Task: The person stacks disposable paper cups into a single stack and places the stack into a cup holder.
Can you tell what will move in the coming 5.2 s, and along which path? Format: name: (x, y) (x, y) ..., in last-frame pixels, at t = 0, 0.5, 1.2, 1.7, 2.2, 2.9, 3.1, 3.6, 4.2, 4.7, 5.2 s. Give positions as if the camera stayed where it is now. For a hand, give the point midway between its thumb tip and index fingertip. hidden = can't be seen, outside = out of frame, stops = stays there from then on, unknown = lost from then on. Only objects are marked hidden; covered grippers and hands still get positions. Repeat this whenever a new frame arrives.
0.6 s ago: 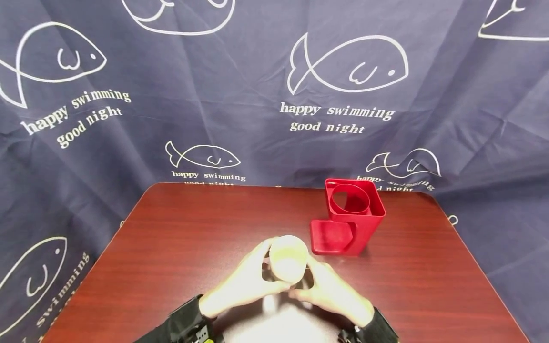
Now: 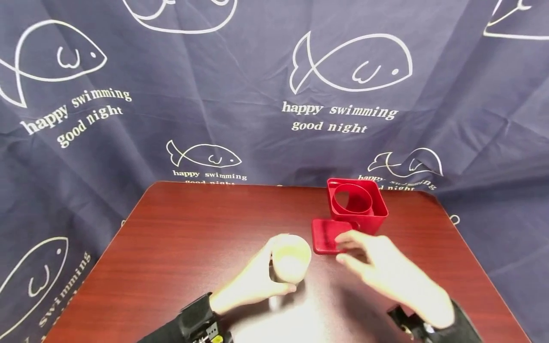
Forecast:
stack of paper cups: (291, 259) (291, 259) (290, 259) (292, 260) (308, 229) (353, 161) (354, 164) (362, 168) (357, 193) (352, 202) (349, 210)
left hand: (290, 266) (290, 268) (291, 260) (293, 264) (301, 232) (352, 154) (354, 156) (365, 160) (355, 200) (352, 205) (349, 211)
right hand: (334, 254) (383, 195) (378, 202) (380, 203) (380, 199) (380, 206) stops

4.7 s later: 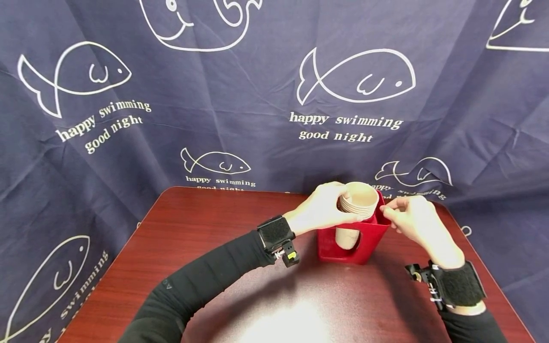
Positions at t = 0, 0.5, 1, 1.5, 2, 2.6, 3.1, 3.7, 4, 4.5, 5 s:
stack of paper cups: (356, 209) (353, 216) (352, 216) (352, 216) (352, 216) (352, 216) (352, 216) (346, 210) (340, 205) (333, 198) (327, 191)
red plastic cup holder: (358, 228) (358, 228) (358, 228) (358, 228) (358, 228) (358, 228) (355, 227) (350, 222) (343, 215) (336, 207) (331, 199)
left hand: (356, 211) (352, 218) (343, 213) (316, 220) (322, 255) (324, 262) (325, 262) (320, 253) (315, 246) (310, 238) (306, 229)
right hand: (385, 212) (384, 212) (382, 212) (382, 211) (385, 216) (383, 217) (385, 217) (377, 211) (370, 205) (363, 198) (355, 188)

